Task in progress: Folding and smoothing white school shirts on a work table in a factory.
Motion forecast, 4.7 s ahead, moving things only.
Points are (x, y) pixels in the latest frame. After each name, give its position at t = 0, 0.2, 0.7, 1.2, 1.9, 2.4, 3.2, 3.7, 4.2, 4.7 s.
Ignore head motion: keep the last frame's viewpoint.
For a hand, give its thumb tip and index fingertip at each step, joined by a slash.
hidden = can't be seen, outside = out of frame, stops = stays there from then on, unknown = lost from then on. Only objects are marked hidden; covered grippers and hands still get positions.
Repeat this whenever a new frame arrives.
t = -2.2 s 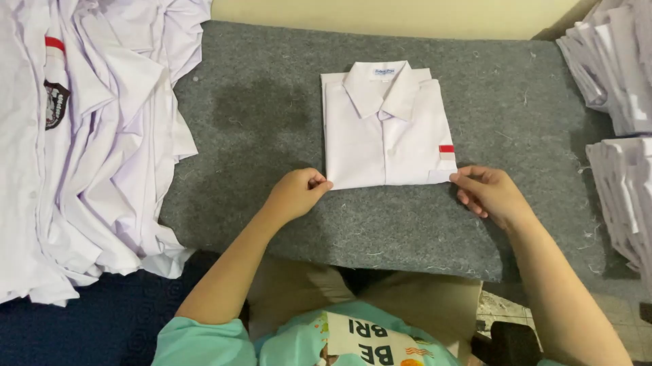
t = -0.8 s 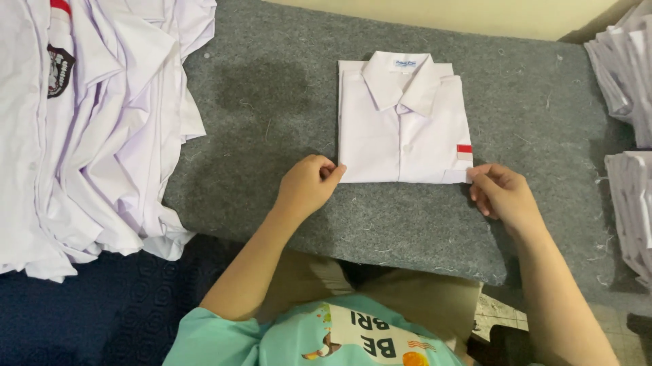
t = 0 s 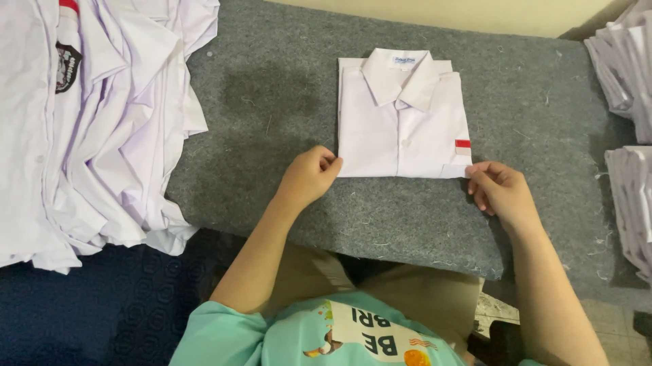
folded white school shirt with red flag patch: (401, 119) (402, 120) (392, 147) (391, 147) (393, 148) stops
left hand: (341, 161)/(336, 165) (348, 168)/(336, 178) (327, 185)/(315, 195) (332, 171)/(323, 173) (357, 101)/(350, 91) (351, 95)/(345, 93) (347, 93)/(346, 93) (348, 84)/(351, 84) (348, 94)/(349, 92) (347, 89)/(347, 87)
right hand: (470, 169)/(467, 177) (469, 172)/(464, 178) (459, 206)/(458, 209) (450, 170)/(456, 179) (461, 140)/(461, 137) (447, 106)/(458, 113) (449, 105)/(447, 103) (454, 100)/(452, 97) (449, 91)/(446, 94) (458, 84)/(454, 94)

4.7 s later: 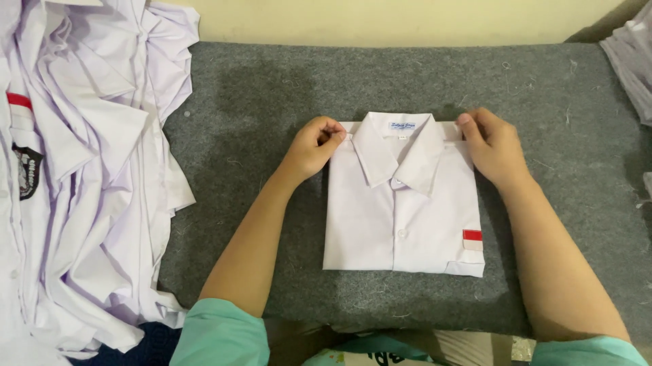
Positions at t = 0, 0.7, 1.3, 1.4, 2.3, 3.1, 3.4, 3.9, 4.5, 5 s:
left hand: (341, 135)/(341, 132) (337, 146)/(335, 153) (333, 135)/(335, 135) (338, 132)/(335, 128) (463, 312)/(494, 271) (458, 275)/(474, 260) (443, 227)/(451, 217) (351, 137)/(349, 135) (338, 137)/(335, 138) (362, 129)/(365, 122)
right hand: (465, 117)/(461, 126) (467, 143)/(472, 150) (470, 142)/(467, 145) (469, 141)/(466, 151) (465, 138)/(464, 145) (462, 136)/(461, 145) (463, 139)/(460, 143) (458, 138)/(459, 133) (468, 132)/(470, 153) (466, 144)/(466, 162)

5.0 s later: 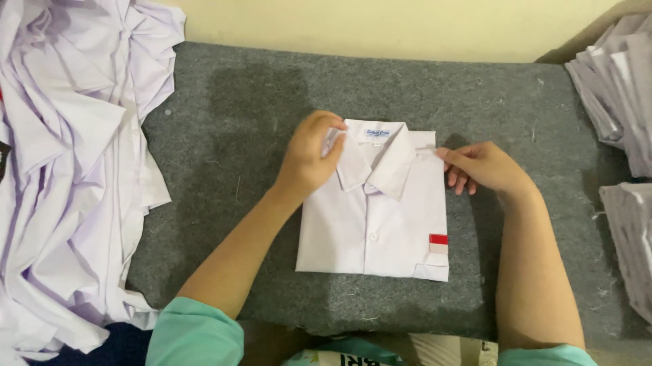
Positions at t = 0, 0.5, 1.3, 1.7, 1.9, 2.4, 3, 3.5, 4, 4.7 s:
left hand: (342, 135)/(345, 129) (417, 155)/(415, 149) (450, 160)/(434, 151) (443, 152)/(427, 145) (444, 154)/(427, 145) (452, 157)/(431, 144) (435, 157)/(428, 138) (439, 157)/(433, 142) (439, 160)/(430, 149) (448, 154)/(431, 152)
right hand: (441, 155)/(442, 172) (433, 170)/(440, 180) (434, 168)/(435, 174) (436, 169)/(434, 173) (435, 168)/(435, 174) (438, 167)/(435, 172) (435, 164)/(432, 171) (433, 167)/(431, 170) (441, 167)/(433, 164) (444, 159)/(436, 162)

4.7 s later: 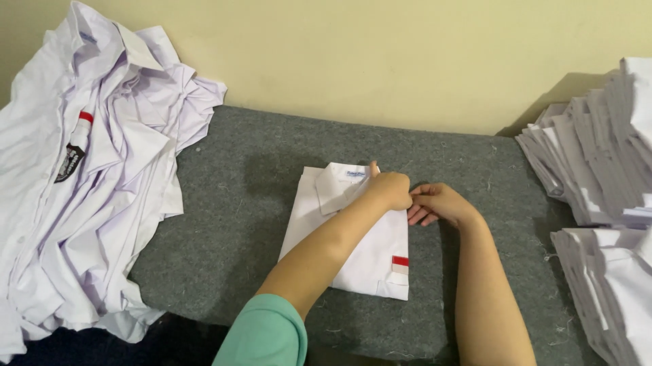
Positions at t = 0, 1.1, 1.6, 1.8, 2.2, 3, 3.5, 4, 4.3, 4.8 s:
left hand: (412, 195)/(401, 196) (403, 194)/(399, 197) (402, 197)/(401, 196) (402, 196)/(403, 196) (393, 188)/(402, 183) (404, 191)/(405, 175) (306, 170)/(297, 168) (306, 184)/(304, 183) stops

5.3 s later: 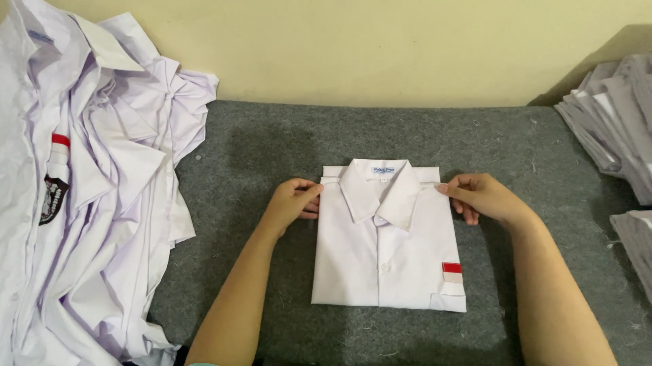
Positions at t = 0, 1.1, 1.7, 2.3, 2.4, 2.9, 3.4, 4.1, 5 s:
left hand: (322, 187)/(316, 188) (322, 222)/(321, 226) (322, 244)/(319, 249) (320, 267)/(323, 270) (319, 266)/(321, 268) (315, 284)/(315, 263) (315, 297)/(310, 269) (316, 299)/(309, 273) (320, 294)/(312, 276)
right hand: (443, 190)/(445, 201) (442, 215)/(457, 225) (448, 239)/(457, 247) (456, 258)/(457, 275) (463, 268)/(454, 269) (458, 282)/(462, 292) (462, 295)/(454, 299) (465, 307)/(457, 300) (467, 301)/(468, 313)

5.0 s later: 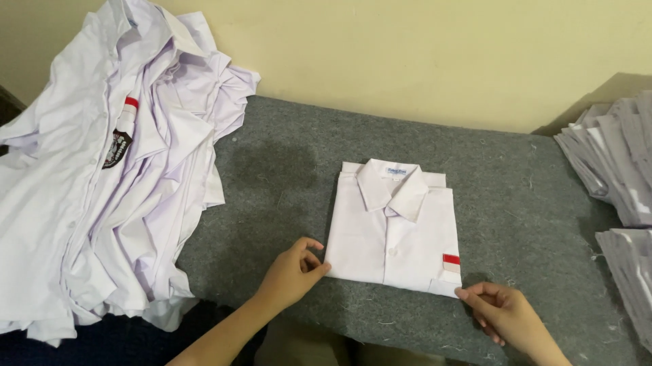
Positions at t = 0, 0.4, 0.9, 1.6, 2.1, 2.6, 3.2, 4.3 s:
folded white school shirt with red flag patch: (393, 228) (392, 228) (395, 229) (392, 229) (389, 229) (387, 226) (603, 184) outside
left hand: (329, 266)/(323, 251) (400, 253)/(394, 230) (430, 201)/(428, 180) (387, 199)/(373, 176) (350, 192)/(332, 177) (355, 202)/(342, 213) (535, 149)/(531, 144) outside
right hand: (460, 291)/(460, 304) (455, 290)/(461, 304) (459, 294)/(464, 307) (393, 207)/(416, 184) (442, 211)/(452, 200) (428, 226)/(440, 225) outside outside

